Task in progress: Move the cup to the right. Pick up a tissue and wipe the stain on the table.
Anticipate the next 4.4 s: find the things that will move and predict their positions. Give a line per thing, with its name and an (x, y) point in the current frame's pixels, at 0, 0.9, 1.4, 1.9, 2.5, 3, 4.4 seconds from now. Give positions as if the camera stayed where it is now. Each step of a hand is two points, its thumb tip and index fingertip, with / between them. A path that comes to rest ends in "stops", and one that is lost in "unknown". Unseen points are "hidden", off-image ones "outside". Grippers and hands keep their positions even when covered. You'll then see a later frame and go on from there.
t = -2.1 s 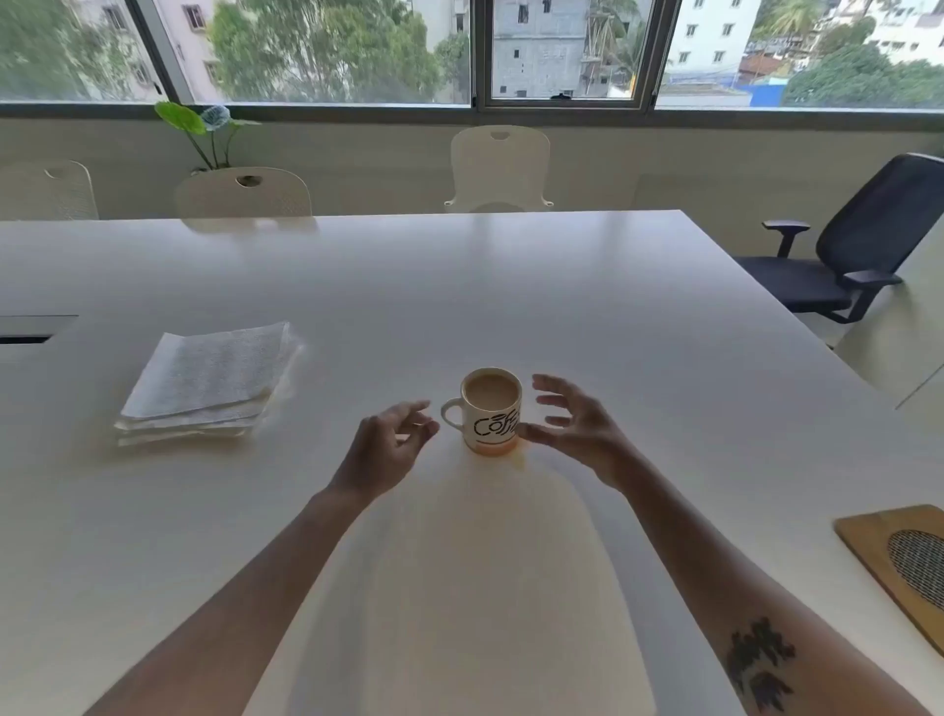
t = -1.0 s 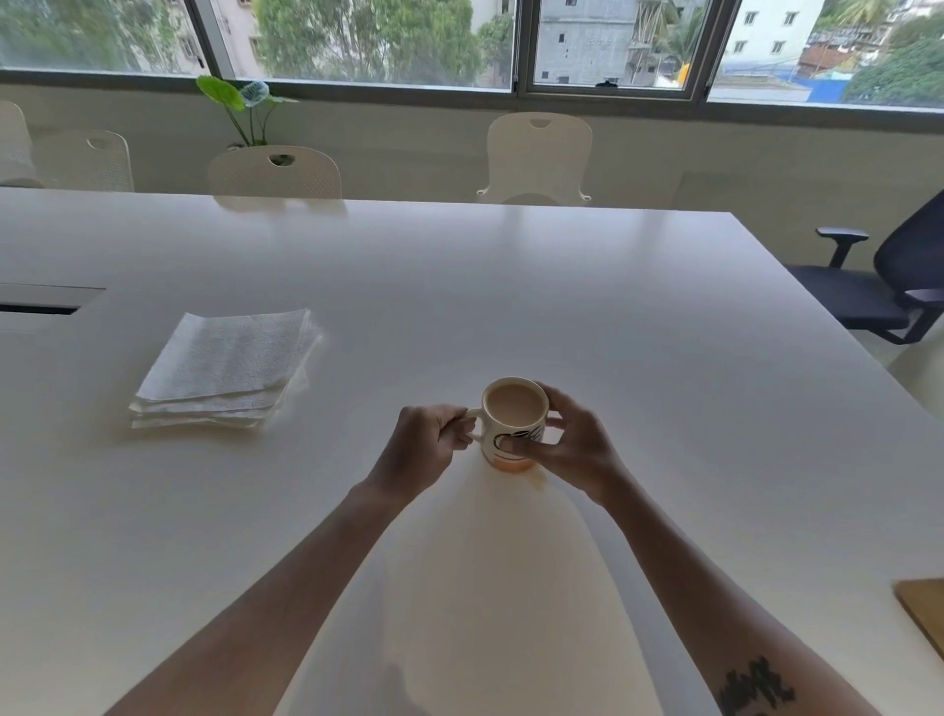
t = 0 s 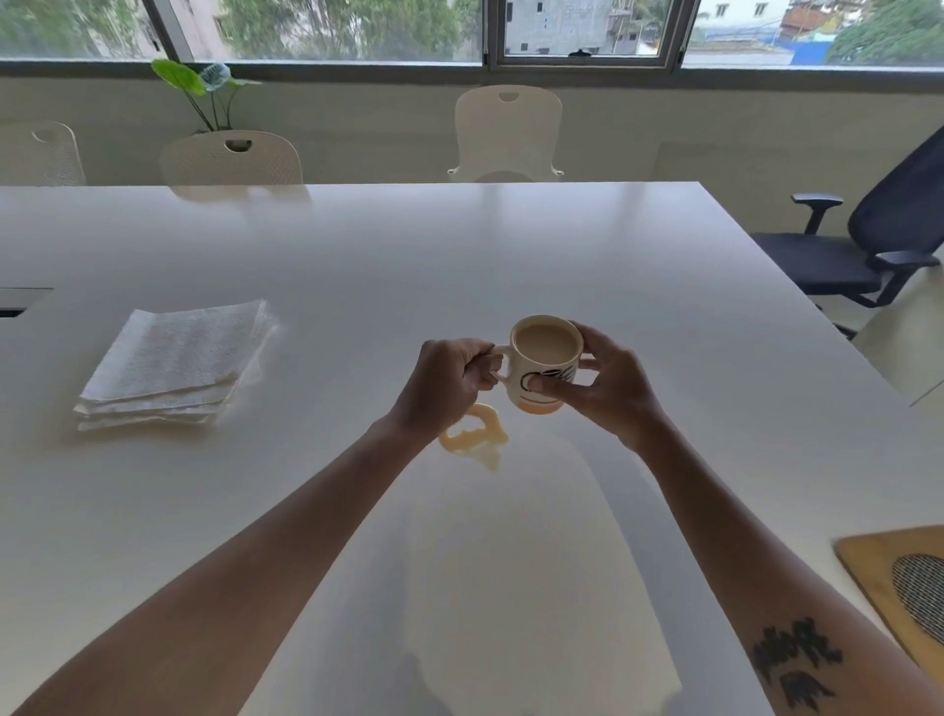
white coffee mug with orange base: (543, 365) (696, 367) (701, 382) stops
left hand: (488, 355)/(491, 365) (646, 351)/(643, 363) (654, 366)/(644, 380) (671, 369)/(653, 343) (614, 327)/(581, 271) (466, 285)/(431, 230) (154, 420)/(128, 382)
right hand: (535, 383)/(553, 328) (699, 379)/(720, 332) (703, 394)/(722, 347) (721, 378)/(736, 341) (750, 333)/(790, 284) (667, 289)/(700, 236) (303, 376)/(321, 326)

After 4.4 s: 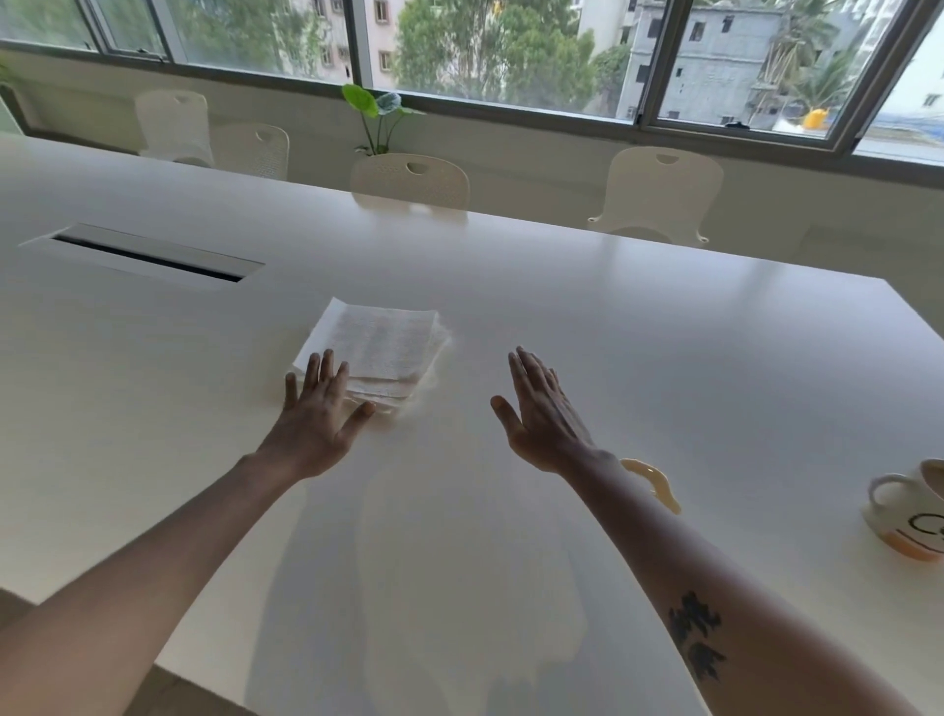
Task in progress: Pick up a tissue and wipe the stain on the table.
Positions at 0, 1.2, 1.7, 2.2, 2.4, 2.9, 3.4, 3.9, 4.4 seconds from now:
white paper tissue: (372, 341) (372, 341) (371, 343) (371, 343) (369, 336) (428, 301) (533, 321) (634, 434) (629, 474)
left hand: (367, 405)/(341, 364) (395, 389)/(387, 358) (414, 382)/(409, 349) (392, 357)/(403, 353) (391, 322)/(404, 312) (407, 236)/(429, 227) (503, 249)/(519, 242) (600, 418)/(607, 401) (591, 481)/(592, 459)
right hand: (497, 398)/(517, 353) (394, 422)/(406, 387) (393, 421)/(408, 401) (394, 421)/(409, 400) (395, 421)/(408, 398) (433, 391)/(469, 362) (593, 359)/(597, 331) (692, 452)/(697, 436) (691, 500)/(719, 481)

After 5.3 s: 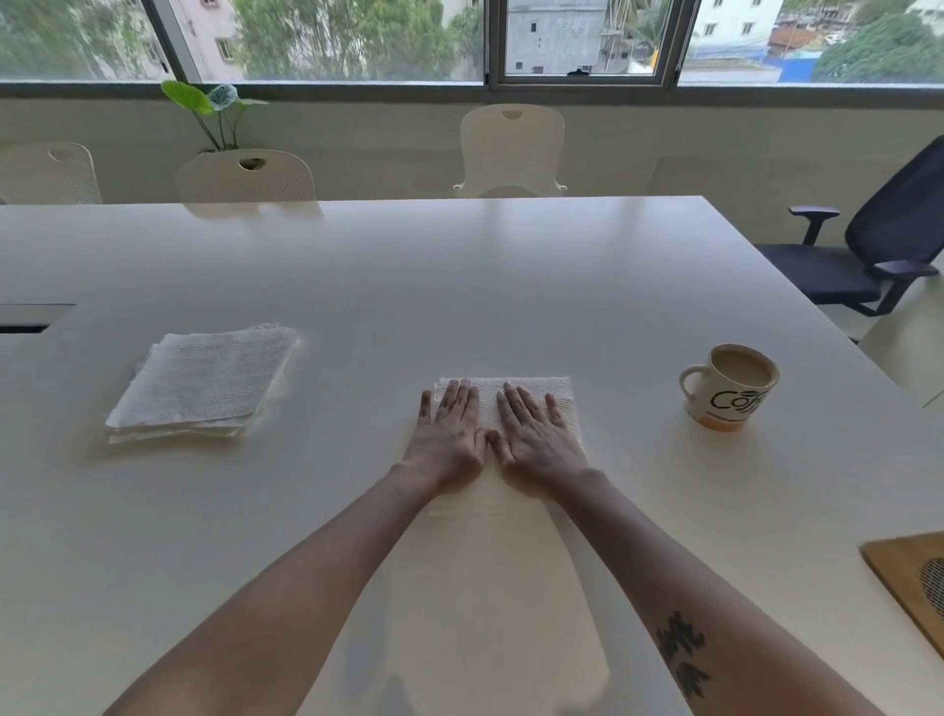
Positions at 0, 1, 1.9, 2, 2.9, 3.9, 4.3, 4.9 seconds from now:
white paper tissue: (501, 433) (507, 442) (502, 447) (503, 449) (493, 462) (494, 478) (474, 498) (513, 430)
left hand: (480, 427)/(469, 385) (427, 389)/(408, 336) (468, 409)/(476, 386) (466, 408)/(477, 393) (462, 440)/(468, 430) (471, 492)/(468, 501) (423, 532)/(448, 523) (363, 518)/(387, 497)
right hand: (493, 429)/(506, 388) (450, 450)/(458, 401) (534, 416)/(516, 385) (534, 423)/(515, 394) (519, 458)/(514, 431) (530, 489)/(520, 494) (468, 504)/(498, 489) (513, 454)/(497, 437)

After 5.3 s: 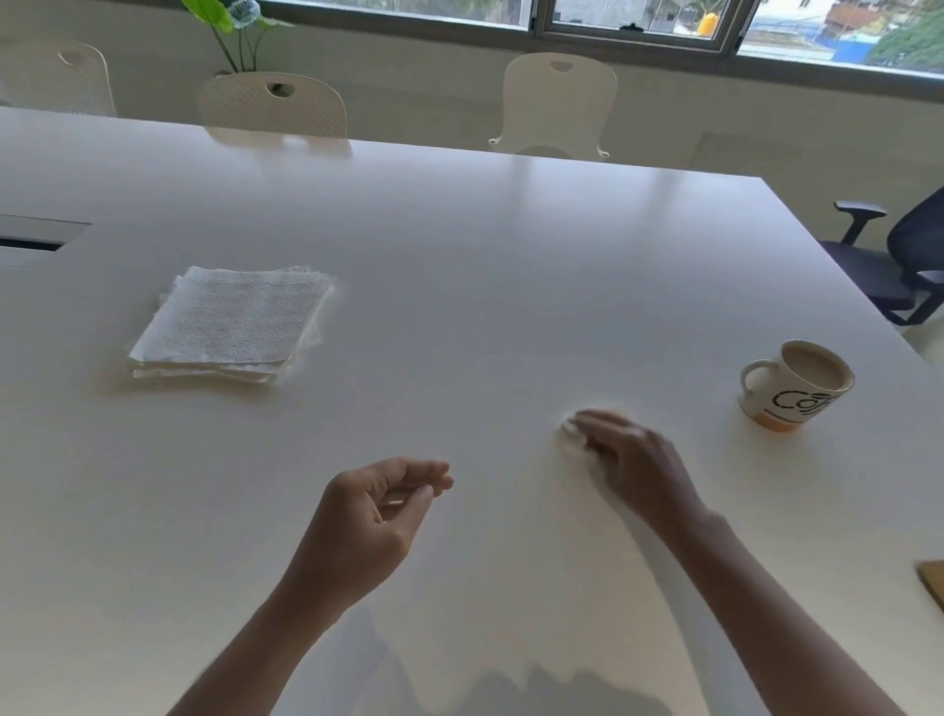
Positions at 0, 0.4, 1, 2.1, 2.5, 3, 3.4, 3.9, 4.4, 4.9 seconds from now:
white paper tissue: (580, 427) (523, 471) (531, 487) (587, 439) (585, 435) (538, 453) (515, 362) (588, 383) (536, 501) (841, 504)
left hand: (426, 493)/(444, 469) (440, 499)/(462, 475) (425, 506)/(449, 479) (406, 503)/(432, 477) (383, 510)/(407, 482) (381, 505)/(405, 475) (386, 511)/(410, 481) (388, 511)/(414, 485) (451, 478)/(476, 455) (740, 415)/(735, 363)
right hand: (595, 442)/(568, 420) (547, 509)/(501, 486) (555, 523)/(512, 484) (591, 432)/(586, 406) (603, 427)/(594, 385) (559, 478)/(556, 437) (520, 385)/(523, 358) (597, 401)/(595, 379) (562, 516)/(552, 487) (861, 519)/(842, 477)

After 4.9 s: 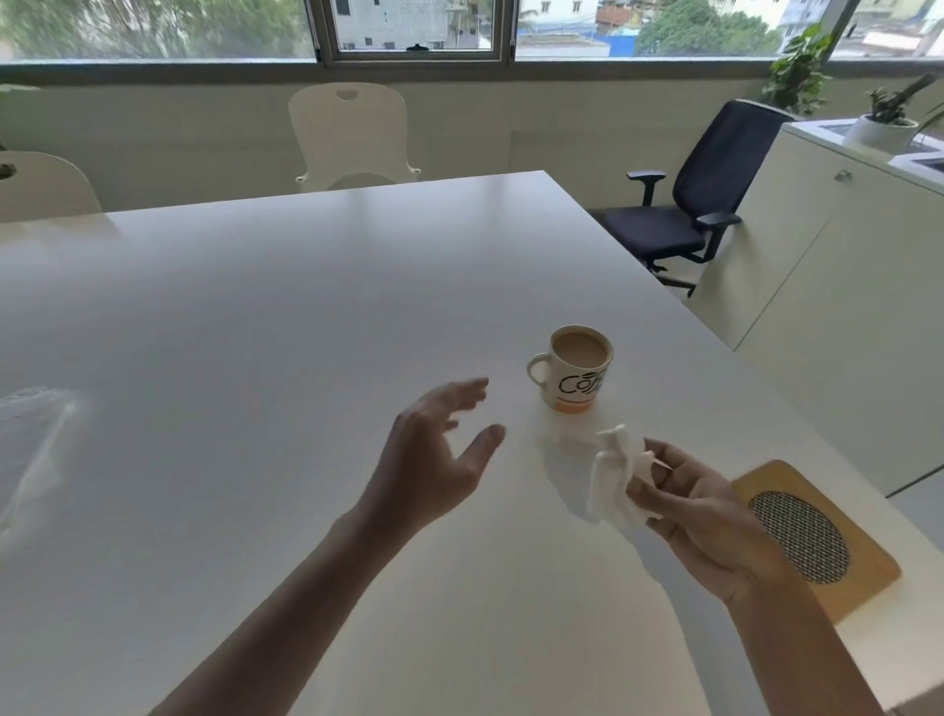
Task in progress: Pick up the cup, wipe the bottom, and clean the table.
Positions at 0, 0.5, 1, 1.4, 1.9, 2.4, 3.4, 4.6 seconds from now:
white coffee mug with orange base: (575, 369) (582, 368) (584, 368) (578, 367) (580, 332) (570, 309) (566, 310) (557, 295)
white paper tissue: (619, 475) (696, 435) (701, 423) (712, 424) (669, 407) (527, 371) (577, 364) (546, 365)
left hand: (499, 429)/(486, 377) (605, 391)/(552, 322) (608, 383)/(567, 332) (605, 380)/(560, 332) (607, 341)/(559, 292) (603, 316)/(549, 267) (601, 314)/(538, 271) (597, 294)/(523, 256)
right hand: (632, 487)/(619, 447) (716, 437)/(706, 411) (722, 425)/(717, 400) (728, 424)/(726, 402) (663, 405)/(665, 393) (529, 376)/(527, 358) (575, 356)/(564, 341) (538, 363)/(553, 345)

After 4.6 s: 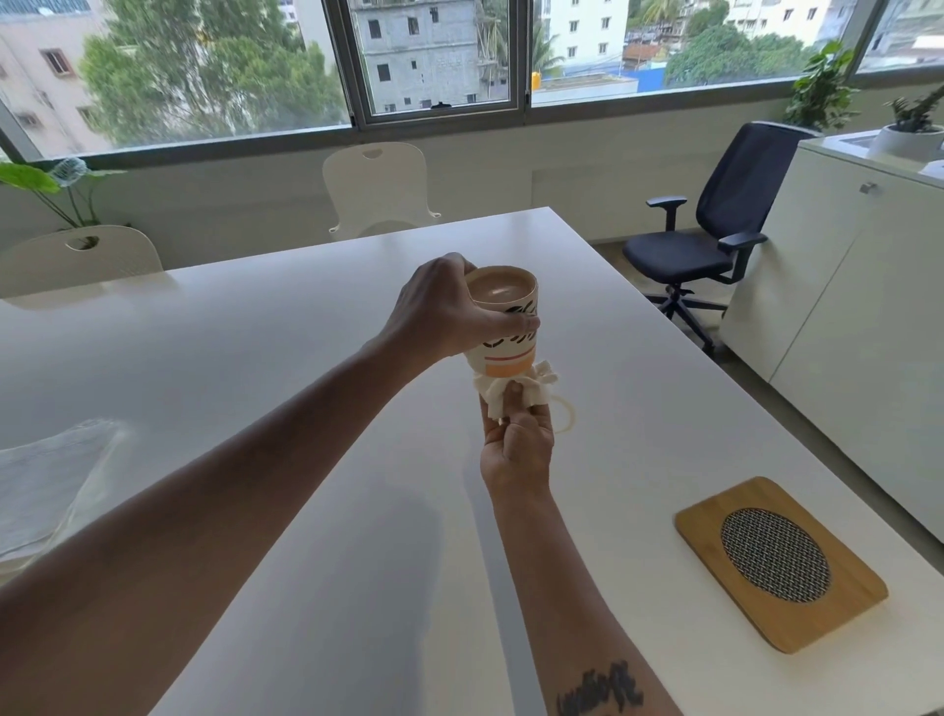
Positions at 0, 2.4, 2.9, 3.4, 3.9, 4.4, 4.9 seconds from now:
white coffee mug with orange base: (501, 322) (512, 329) (511, 328) (490, 334) (464, 335) (457, 335) (453, 333)
white paper tissue: (515, 387) (541, 367) (541, 381) (541, 396) (543, 341) (548, 406) (542, 406)
left hand: (534, 319)/(475, 289) (546, 326)/(483, 300) (546, 326)/(482, 295) (523, 332)/(462, 303) (494, 335)/(439, 307) (489, 335)/(436, 308) (482, 335)/(431, 306)
right hand: (506, 385)/(522, 368) (507, 364)/(521, 348) unknown

